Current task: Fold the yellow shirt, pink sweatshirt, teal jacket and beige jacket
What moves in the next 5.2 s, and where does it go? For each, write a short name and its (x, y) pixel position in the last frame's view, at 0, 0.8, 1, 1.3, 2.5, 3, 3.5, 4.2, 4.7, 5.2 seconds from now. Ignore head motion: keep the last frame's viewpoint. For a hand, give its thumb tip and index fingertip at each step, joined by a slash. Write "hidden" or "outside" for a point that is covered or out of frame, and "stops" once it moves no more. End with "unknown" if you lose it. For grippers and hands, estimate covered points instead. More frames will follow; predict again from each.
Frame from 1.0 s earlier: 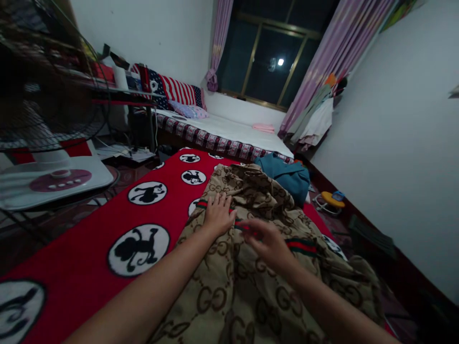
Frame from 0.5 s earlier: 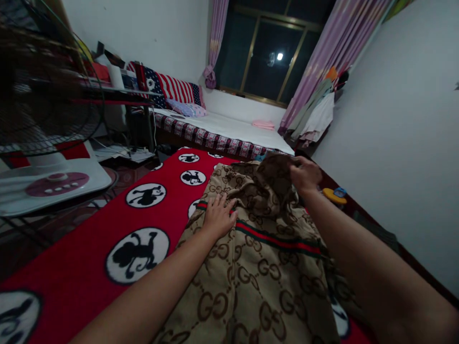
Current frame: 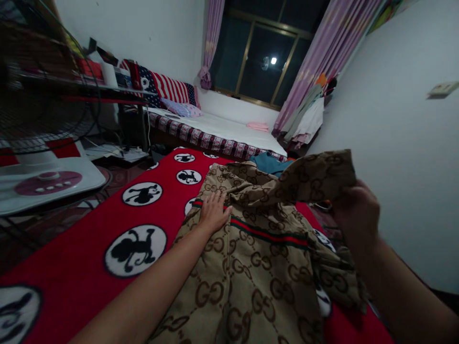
beige patterned jacket: (255, 248) (247, 247) (249, 250) (252, 251) (252, 251) (243, 250) (243, 255) (238, 260) (239, 246) (242, 246)
left hand: (230, 206)/(226, 194) (220, 204)/(226, 201) (221, 205)/(228, 200) (223, 209)/(232, 202) (223, 210)/(234, 207) (203, 179)/(205, 177) (213, 205)/(211, 188) (210, 210)/(215, 196) (227, 183)/(224, 178) (221, 174)/(222, 173)
right hand: (328, 198)/(319, 199) (256, 268)/(253, 245) (286, 237)/(280, 237) (310, 221)/(304, 227) (317, 207)/(314, 209) (249, 297)/(231, 254) (238, 271)/(240, 240) (235, 257)/(230, 246) (244, 228)/(243, 221) (242, 219)/(242, 222)

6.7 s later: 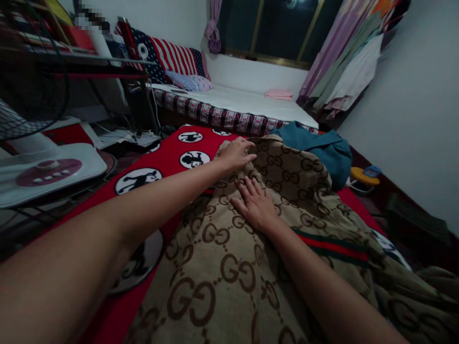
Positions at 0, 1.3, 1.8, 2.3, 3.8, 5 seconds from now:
beige patterned jacket: (258, 244) (263, 317) (269, 257) (274, 247) (281, 246) (275, 258)
left hand: (254, 156)/(254, 148) outside (234, 218)/(240, 201) (230, 150)/(235, 150) unknown
right hand: (232, 199)/(236, 183) outside (233, 242)/(228, 225) (230, 238)/(223, 219) (231, 232)/(225, 210) (230, 240)/(225, 224)

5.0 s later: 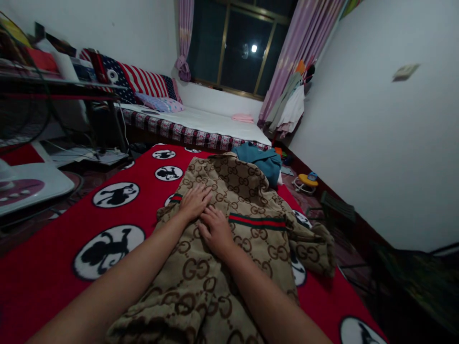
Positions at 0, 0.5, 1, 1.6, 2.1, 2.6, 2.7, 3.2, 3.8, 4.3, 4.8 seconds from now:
beige patterned jacket: (233, 237) (232, 239) (225, 240) (220, 250) (221, 243) (201, 231) (199, 229) (200, 225) (205, 226) (208, 219) (202, 213)
left hand: (210, 195)/(211, 188) (213, 200)/(214, 189) (194, 185)/(197, 176) (195, 200)/(197, 179) (196, 179)/(208, 178) unknown

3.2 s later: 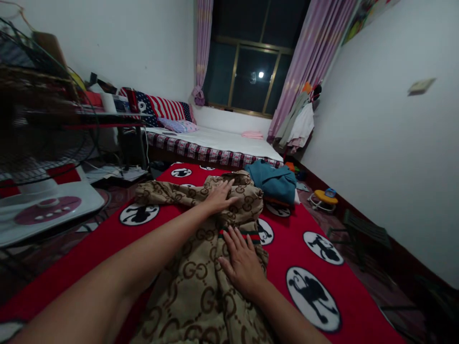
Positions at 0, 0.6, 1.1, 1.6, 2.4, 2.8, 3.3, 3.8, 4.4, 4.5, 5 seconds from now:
beige patterned jacket: (217, 247) (223, 249) (224, 240) (219, 234) (217, 239) (210, 243) (211, 244) (211, 243) (210, 257) (213, 260) (223, 265)
left hand: (236, 197)/(233, 181) (239, 237)/(245, 232) (236, 231)/(237, 228) (211, 202)/(209, 200) (195, 205)/(193, 205) (195, 205)/(193, 200) (146, 193)/(147, 187) (131, 188)/(128, 192) (162, 169)/(155, 170) (190, 201)/(182, 196) (240, 227)/(245, 215)
right hand: (220, 259)/(223, 232) (265, 209)/(265, 203) (255, 189)/(245, 190) (255, 188)/(249, 183) (226, 200)/(225, 192) (213, 212)/(217, 200) (223, 209)/(225, 202) (231, 203)/(227, 186) (240, 193)/(239, 189) (243, 195)/(241, 192) (235, 217)/(241, 207)

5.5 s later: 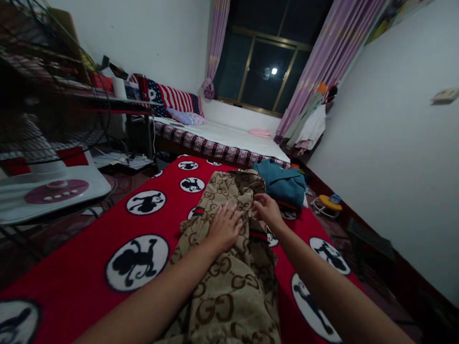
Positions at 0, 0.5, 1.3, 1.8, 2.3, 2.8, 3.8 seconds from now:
beige patterned jacket: (231, 248) (230, 240) (226, 259) (224, 273) (222, 271) (239, 209) (236, 247)
left hand: (241, 226)/(243, 216) (242, 232)/(245, 231) (232, 219)/(232, 202) (176, 272)/(213, 271) (172, 304)/(194, 307) (206, 189)/(210, 188) (220, 211)/(214, 196)
right hand: (253, 204)/(251, 198) (262, 180)/(261, 177) (239, 215)/(239, 204) (284, 322)/(260, 288) (245, 316)/(231, 290) (272, 217)/(263, 213) (270, 236)/(271, 222)

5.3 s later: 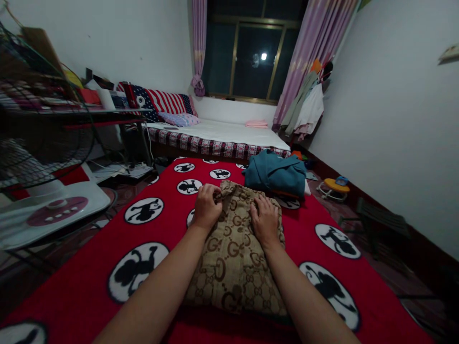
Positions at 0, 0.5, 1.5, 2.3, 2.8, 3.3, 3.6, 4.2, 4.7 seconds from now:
beige patterned jacket: (235, 247) (236, 246) (235, 245) (234, 246) (234, 249) (233, 251) (236, 254) (197, 184) (233, 253)
left hand: (220, 198)/(221, 193) (231, 197)/(228, 194) (235, 209)/(236, 194) (235, 234)/(234, 226) (232, 257)/(229, 233) (179, 264)/(168, 251) (181, 275)/(172, 256) unknown
right hand: (252, 206)/(254, 199) (254, 205)/(254, 200) (251, 207)/(256, 197) (252, 225)/(255, 209) (240, 244)/(237, 236) (210, 218)/(193, 214) (211, 213)/(206, 215) (239, 162)/(232, 152) (297, 239)/(283, 233)

